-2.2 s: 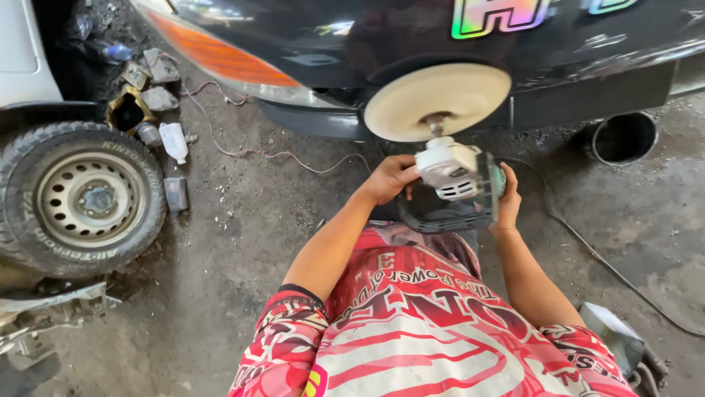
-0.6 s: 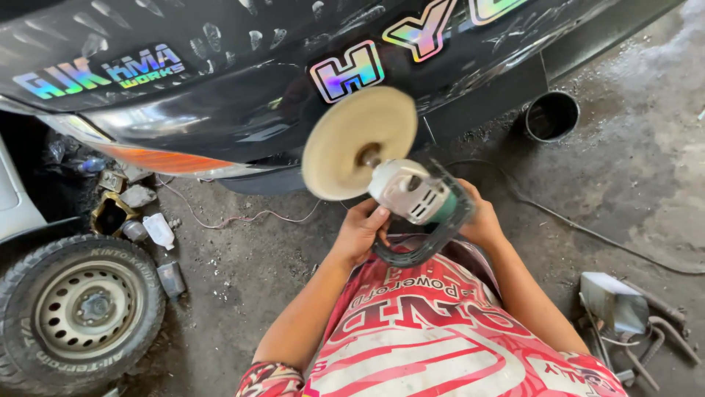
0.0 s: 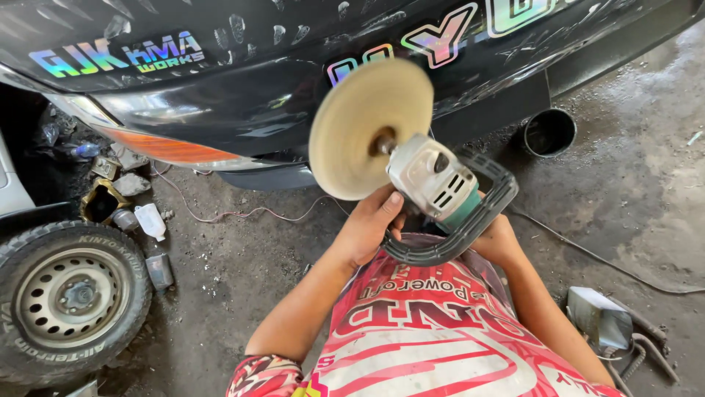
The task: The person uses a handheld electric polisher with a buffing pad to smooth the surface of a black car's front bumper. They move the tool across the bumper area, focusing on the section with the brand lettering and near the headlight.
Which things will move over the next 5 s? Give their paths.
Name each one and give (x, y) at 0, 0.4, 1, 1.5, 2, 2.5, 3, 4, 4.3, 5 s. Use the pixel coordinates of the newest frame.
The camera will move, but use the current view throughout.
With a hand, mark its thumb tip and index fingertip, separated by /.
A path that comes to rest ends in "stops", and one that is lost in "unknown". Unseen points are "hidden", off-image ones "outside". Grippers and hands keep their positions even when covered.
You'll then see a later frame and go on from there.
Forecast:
electric polisher with buffing pad: (422, 171) (432, 177) (424, 185) (416, 176) (498, 144) (448, 176) (515, 145) (489, 156) (516, 141) (554, 130)
left hand: (399, 193)/(412, 189) (409, 208)/(420, 201) (403, 212)/(412, 200) (394, 205)/(404, 196) (467, 173)/(475, 157) (431, 200)/(433, 188) (496, 168)/(496, 155) (480, 181)/(482, 179) (504, 166)/(506, 164) (534, 151)/(530, 140)
right hand: (454, 234)/(464, 193) (472, 250)/(487, 207) (465, 248)/(481, 209) (457, 234)/(475, 200) (487, 224)/(498, 205) (456, 229)/(474, 193) (484, 210)/(505, 179) (522, 227)/(538, 188) (537, 215)/(559, 179) (508, 191)/(515, 164)

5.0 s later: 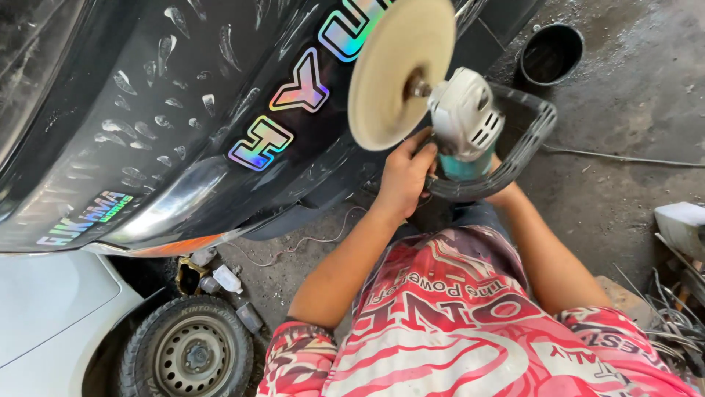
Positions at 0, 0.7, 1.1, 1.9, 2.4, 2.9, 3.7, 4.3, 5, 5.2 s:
electric polisher with buffing pad: (463, 109) (445, 130) (422, 146) (320, 240) (356, 203) (275, 261) (233, 285) (247, 283) stops
left hand: (432, 150)/(435, 134) (422, 165)/(420, 149) (385, 188)/(388, 171) (294, 267)/(303, 256) (309, 237)/(314, 229) (223, 293)/(244, 270) (231, 323)/(226, 307) (234, 325)/(224, 311) (233, 332)/(225, 317) (238, 322)/(231, 316)
right hand: (453, 180)/(455, 147) (442, 199)/(441, 170) (414, 212)/(414, 185) (347, 252)/(352, 223) (344, 252)/(344, 233) (271, 280)/(297, 254) (210, 339)/(229, 296) (223, 330)/(234, 297) stops

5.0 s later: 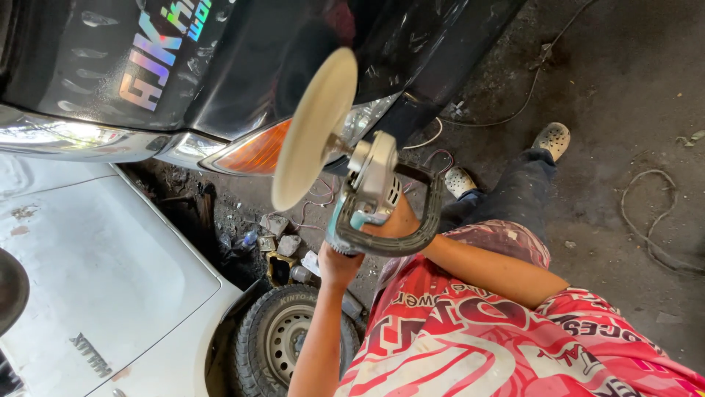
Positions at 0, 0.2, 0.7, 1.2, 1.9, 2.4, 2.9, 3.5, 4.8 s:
electric polisher with buffing pad: (372, 171) (370, 165) (390, 147) (356, 180) (342, 166) (379, 98) (317, 143) (300, 166) (339, 106)
left hand: (365, 246)/(351, 229) (368, 233)/(356, 229) (370, 233)/(353, 219) (365, 244)/(360, 231) (417, 236)/(408, 214) (460, 200)/(429, 149) (375, 197)/(359, 138) (357, 191)/(351, 154) (371, 166)/(351, 135)
right hand: (361, 225)/(369, 180) (364, 226)/(369, 175) (362, 226)/(369, 167) (345, 241)/(349, 186) (338, 228)/(362, 162) (391, 180)/(410, 95) (433, 215)/(419, 159) (399, 199)/(391, 176) (418, 196)/(425, 176)

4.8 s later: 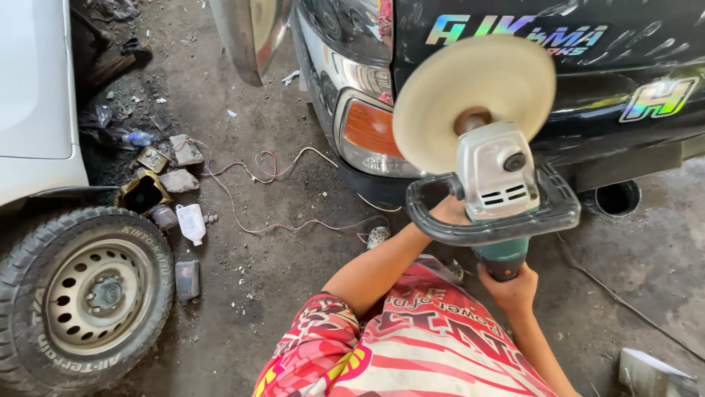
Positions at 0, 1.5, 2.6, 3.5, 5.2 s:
electric polisher with buffing pad: (496, 171) (401, 153) (509, 132) (523, 111) (527, 119)
left hand: (487, 225)/(495, 196) (410, 221)/(404, 173) (503, 229)/(523, 165) (545, 216)/(596, 133) (581, 214)/(588, 140)
right hand: (481, 265)/(494, 257) (405, 250)/(406, 241) (504, 277)/(522, 271) (699, 271)/outside (632, 266)/(652, 229)

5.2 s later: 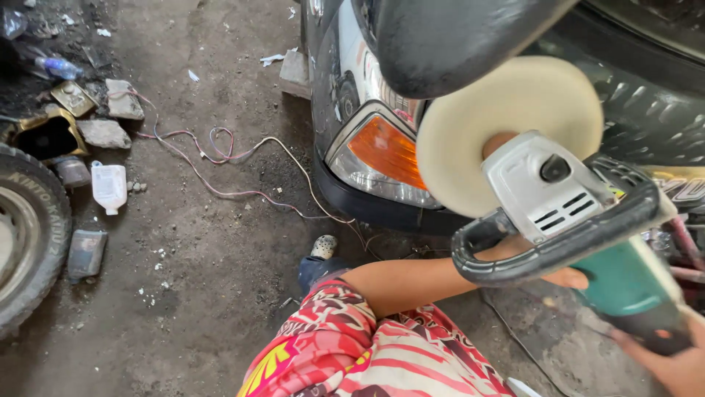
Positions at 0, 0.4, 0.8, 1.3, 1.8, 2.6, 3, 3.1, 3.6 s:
electric polisher with buffing pad: (540, 185) (495, 187) (625, 204) (478, 183) (558, 208) (465, 201) (455, 208) (456, 208) (488, 217)
left hand: (586, 285)/(600, 222) (535, 258)/(548, 222) (600, 281)/(598, 257) (496, 276)/(512, 223) (546, 277)/(556, 241) (482, 277)/(496, 239) (480, 284)/(490, 241) (479, 282)/(490, 240) (502, 292)/(515, 253)
right hand: (598, 332)/(614, 302) (502, 307)/(518, 292) (502, 308)/(510, 305) (477, 304)/(489, 288) (478, 309)/(486, 305) (486, 304)/(501, 291) (490, 318)/(504, 303) (490, 319)/(504, 304) (497, 332)/(516, 325)

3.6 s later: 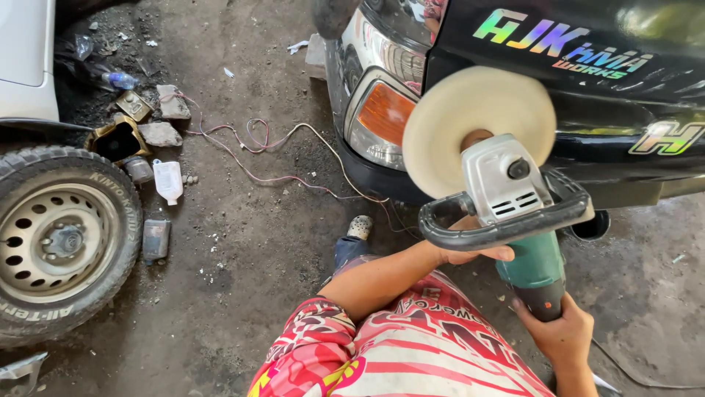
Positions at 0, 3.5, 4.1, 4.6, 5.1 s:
electric polisher with buffing pad: (503, 180) (579, 62) (557, 110) (524, 133) (543, 148)
left hand: (512, 255)/(531, 215) (678, 177)/(682, 79) (637, 212)/(658, 136) (548, 231)/(575, 176) (541, 234)/(567, 187)

